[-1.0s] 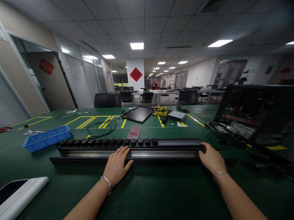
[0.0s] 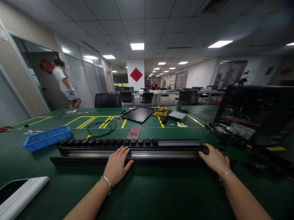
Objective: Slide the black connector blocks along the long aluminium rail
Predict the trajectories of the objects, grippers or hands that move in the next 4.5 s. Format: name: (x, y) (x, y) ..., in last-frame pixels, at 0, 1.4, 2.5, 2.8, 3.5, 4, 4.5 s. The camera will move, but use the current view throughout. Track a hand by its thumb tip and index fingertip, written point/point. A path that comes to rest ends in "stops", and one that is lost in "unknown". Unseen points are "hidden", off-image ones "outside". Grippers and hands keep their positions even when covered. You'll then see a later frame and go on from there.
black connector block: (205, 150) (207, 150) (209, 150) (211, 150) stops
right hand: (200, 150)/(204, 146) (203, 150)/(205, 146) (203, 150)/(208, 146) (205, 150)/(208, 147) (205, 150)/(208, 147) (205, 150)/(209, 147) (208, 150)/(211, 146)

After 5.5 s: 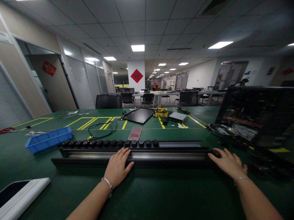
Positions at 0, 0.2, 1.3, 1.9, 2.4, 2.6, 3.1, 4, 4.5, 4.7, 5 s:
black connector block: (216, 153) (217, 153) (217, 155) (218, 154) (220, 154) (220, 154) (221, 153) (222, 153) (223, 153) (224, 154) (227, 154)
right hand: (209, 151)/(214, 150) (210, 151)/(214, 150) (210, 154)/(214, 151) (210, 153)/(214, 150) (211, 153)/(215, 150) (212, 153)/(215, 150) (212, 153)/(217, 149) (215, 153)/(217, 149) (216, 153)/(218, 149) (218, 154)/(220, 148) (220, 154)/(223, 149)

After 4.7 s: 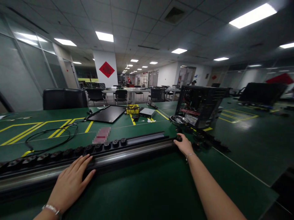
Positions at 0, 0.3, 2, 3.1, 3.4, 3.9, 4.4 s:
black connector block: (124, 142) (124, 142) (124, 142) (124, 141) (124, 139) (122, 133) (129, 134)
long aluminium rail with a row of connector blocks: (99, 149) (99, 149) (99, 149) (99, 149) (99, 146) (96, 142) (99, 140)
long bare aluminium rail: (109, 160) (109, 160) (109, 160) (105, 162) (101, 164) (99, 165) (102, 159)
left hand: (93, 172)/(91, 157) (91, 173)/(90, 160) (92, 174)/(86, 172) (99, 182)/(110, 164) (103, 188)/(113, 170) (104, 180)/(111, 167) (104, 184)/(111, 162)
right hand: (175, 139)/(176, 135) (177, 139)/(178, 135) (185, 137)/(191, 133) (132, 145)/(134, 147) (129, 144)/(132, 145) (129, 139)/(134, 138) (134, 142)/(140, 141)

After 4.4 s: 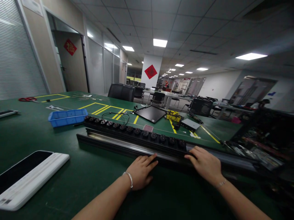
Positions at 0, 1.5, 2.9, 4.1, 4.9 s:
black connector block: (182, 144) (182, 171) (182, 165) stops
long aluminium rail with a row of connector blocks: (147, 136) (148, 161) (149, 160) stops
long bare aluminium rail: (147, 154) (158, 150) stops
left hand: (150, 178)/(159, 162) (146, 160)/(143, 146) (153, 170)/(157, 156) stops
right hand: (186, 154)/(191, 156) (187, 183)/(190, 184) (180, 166)/(179, 160) (181, 166)/(181, 163) (183, 167)/(183, 160)

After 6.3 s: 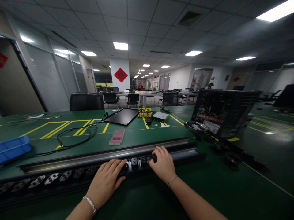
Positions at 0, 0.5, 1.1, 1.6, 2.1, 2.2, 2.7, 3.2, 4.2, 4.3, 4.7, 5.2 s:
black connector block: (154, 158) (157, 157) (157, 157) (158, 157) (159, 157) (159, 157) (159, 157) (161, 156) stops
right hand: (154, 160)/(153, 156) (157, 159)/(154, 156) (158, 159)/(155, 156) (159, 159)/(155, 156) (160, 159)/(155, 156) (160, 159)/(155, 156) (161, 159)/(155, 154) (161, 158)/(162, 153) stops

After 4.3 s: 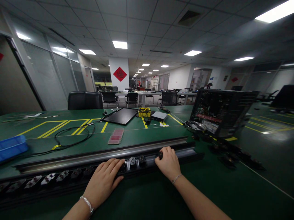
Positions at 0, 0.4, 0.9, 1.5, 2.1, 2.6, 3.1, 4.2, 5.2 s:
right hand: (160, 157)/(160, 154) (160, 157)/(160, 154) (161, 156)/(160, 154) (163, 156)/(160, 152) (164, 156)/(163, 151) (164, 156)/(162, 151) (164, 156)/(162, 152) (165, 156)/(163, 152) (166, 156)/(163, 152)

